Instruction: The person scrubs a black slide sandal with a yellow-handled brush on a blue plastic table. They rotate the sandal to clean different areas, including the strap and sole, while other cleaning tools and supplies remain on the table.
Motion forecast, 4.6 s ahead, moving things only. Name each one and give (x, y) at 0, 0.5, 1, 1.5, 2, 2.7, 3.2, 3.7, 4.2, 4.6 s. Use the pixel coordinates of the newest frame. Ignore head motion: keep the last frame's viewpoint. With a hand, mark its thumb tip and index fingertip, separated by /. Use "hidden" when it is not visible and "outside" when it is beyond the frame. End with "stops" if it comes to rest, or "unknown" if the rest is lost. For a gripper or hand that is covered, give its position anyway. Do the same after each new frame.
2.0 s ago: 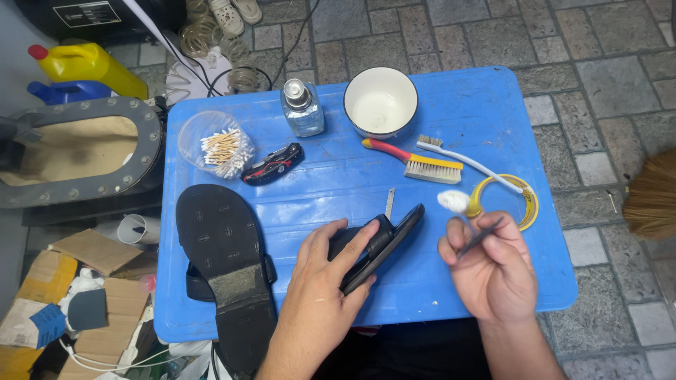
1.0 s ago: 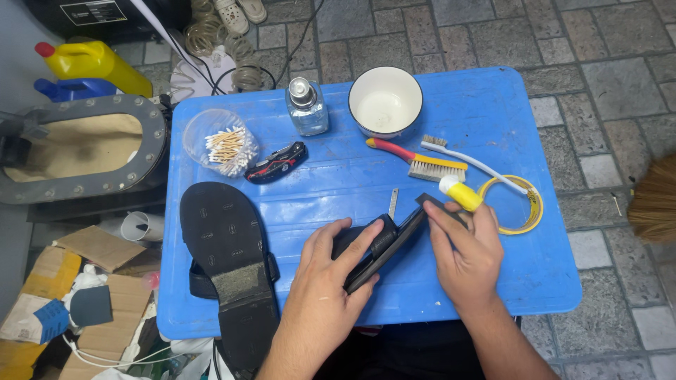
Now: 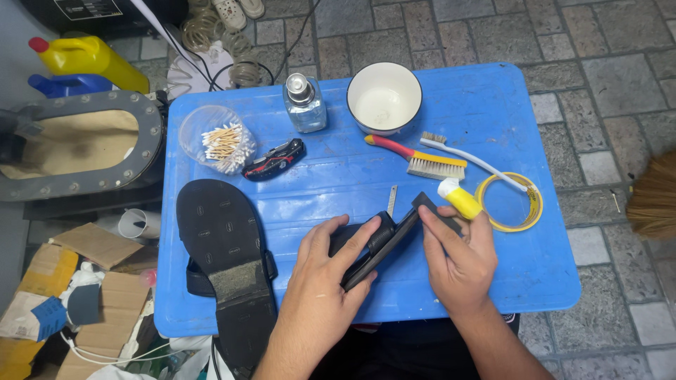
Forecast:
dark gray sandpaper piece: (436, 211) (440, 212) (442, 210) (426, 226) (442, 208) (444, 206) (430, 206) (434, 225) (434, 232) (437, 212)
right hand: (426, 221)/(425, 206) (424, 224)/(425, 207) (427, 226)/(426, 207) (413, 241)/(412, 224) (434, 219)/(429, 205) (435, 220)/(426, 206) (434, 227)/(429, 210) (422, 239)/(418, 223) (427, 255)/(422, 218) (433, 234)/(432, 215)

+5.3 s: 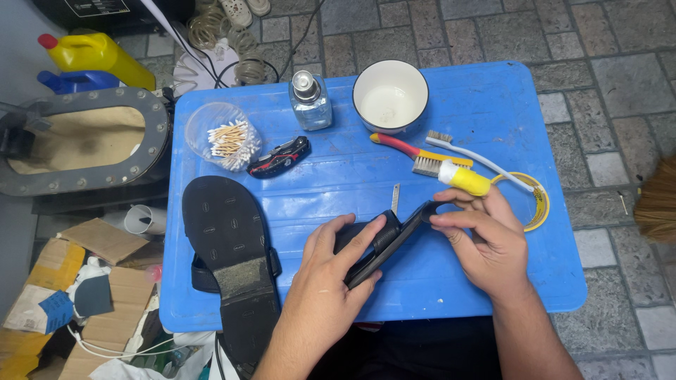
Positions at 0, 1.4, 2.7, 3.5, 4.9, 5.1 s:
dark gray sandpaper piece: (436, 210) (442, 224) (444, 227) (425, 239) (431, 241) (434, 231)
right hand: (436, 224)/(435, 214) (428, 230)/(429, 216) (423, 236)/(418, 221) (412, 247)/(404, 232) (417, 246)/(410, 229) (415, 245)/(412, 227)

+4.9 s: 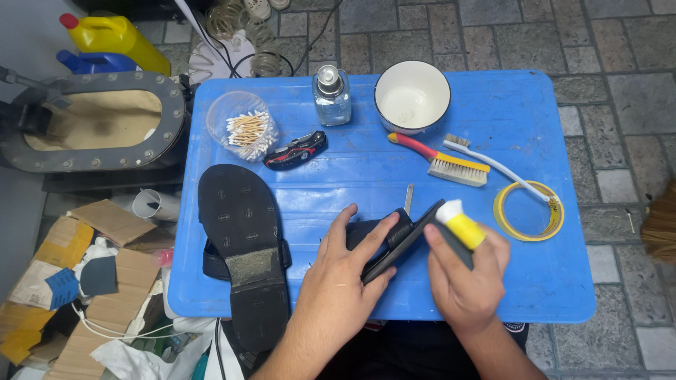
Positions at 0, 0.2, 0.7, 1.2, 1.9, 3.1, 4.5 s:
black slide sandal: (393, 243) (393, 242) (392, 242) (390, 243) (400, 250) (377, 244) (349, 236)
dark gray sandpaper piece: (451, 240) (455, 230) (433, 251) (432, 253) (505, 221) (470, 231) (495, 213)
left hand: (397, 275)/(395, 213) (394, 276)/(395, 209) (396, 273)/(394, 211) (395, 275)/(395, 213) (401, 292)/(385, 225) (357, 296)/(335, 283) (368, 238)/(338, 230)
right hand: (435, 244)/(431, 226) (433, 243)/(433, 225) (417, 258)/(413, 237) (416, 259)/(413, 235) (505, 231)/(509, 207) (451, 244)/(458, 227) (475, 223)/(482, 204)

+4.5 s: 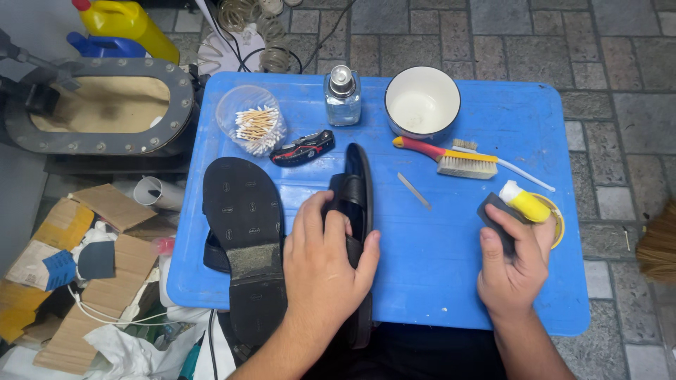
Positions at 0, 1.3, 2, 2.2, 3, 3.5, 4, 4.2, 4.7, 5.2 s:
black slide sandal: (355, 234) (387, 248) (387, 248) (374, 229) (374, 225) (382, 222) (394, 224) (395, 223) (395, 222) (400, 221)
dark gray sandpaper piece: (502, 222) (547, 231) (526, 234) (497, 237) (448, 231) (407, 233) (426, 236) (417, 234) (416, 252) (422, 254)
white bowl with dark rim: (421, 102) (505, 94) (521, 100) stops
left hand: (375, 237)/(345, 227) (522, 129)/(488, 37) (470, 228)/(438, 215) (425, 283)/(385, 274) (351, 228)/(354, 235) (366, 232)/(369, 213) (392, 228)/(384, 220) (395, 231)/(386, 221) (397, 231)/(386, 222) (401, 232)/(391, 219)
right hand: (481, 230)/(489, 212) (574, 222)/(555, 221) (552, 232)/(542, 220) (517, 237)/(511, 228) (436, 244)/(446, 234) (392, 256)/(400, 241) (426, 227)/(444, 213) (416, 225)/(436, 206) (415, 244)/(436, 225) (416, 240)/(439, 221)

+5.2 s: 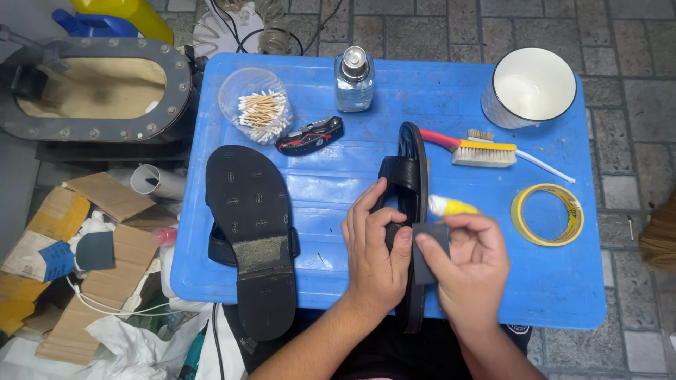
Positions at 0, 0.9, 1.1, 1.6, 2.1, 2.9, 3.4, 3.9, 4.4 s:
dark gray sandpaper piece: (430, 251) (431, 230) (429, 272) (435, 275) (435, 241) (434, 249) (436, 265) (434, 225) (437, 221)
right hand: (423, 236)/(448, 217) (427, 226)/(464, 204) (423, 256)/(454, 231) (430, 269)/(464, 238) (429, 252)/(464, 214) (423, 251)/(468, 212) (424, 249)/(471, 217) (431, 221)/(475, 203) (433, 221)/(478, 203)

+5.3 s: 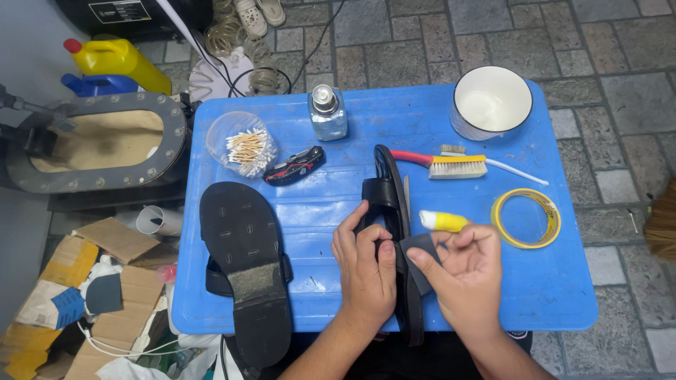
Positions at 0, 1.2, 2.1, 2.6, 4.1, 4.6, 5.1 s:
black slide sandal: (394, 234) (392, 234) (382, 241) (374, 233) (373, 224) stops
dark gray sandpaper piece: (420, 262) (429, 335) (458, 262) (455, 261) (382, 244) (374, 251) (367, 266)
left hand: (389, 241)/(386, 231) (386, 239)/(384, 230) (414, 285)/(371, 242) (372, 277)/(365, 237) (365, 291)/(347, 230) stops
right hand: (419, 260)/(455, 246) (419, 322)/(456, 309) (461, 260)/(490, 246) (462, 253)/(476, 253) (377, 263)/(356, 245) (374, 277)/(352, 259) (368, 279)/(350, 255)

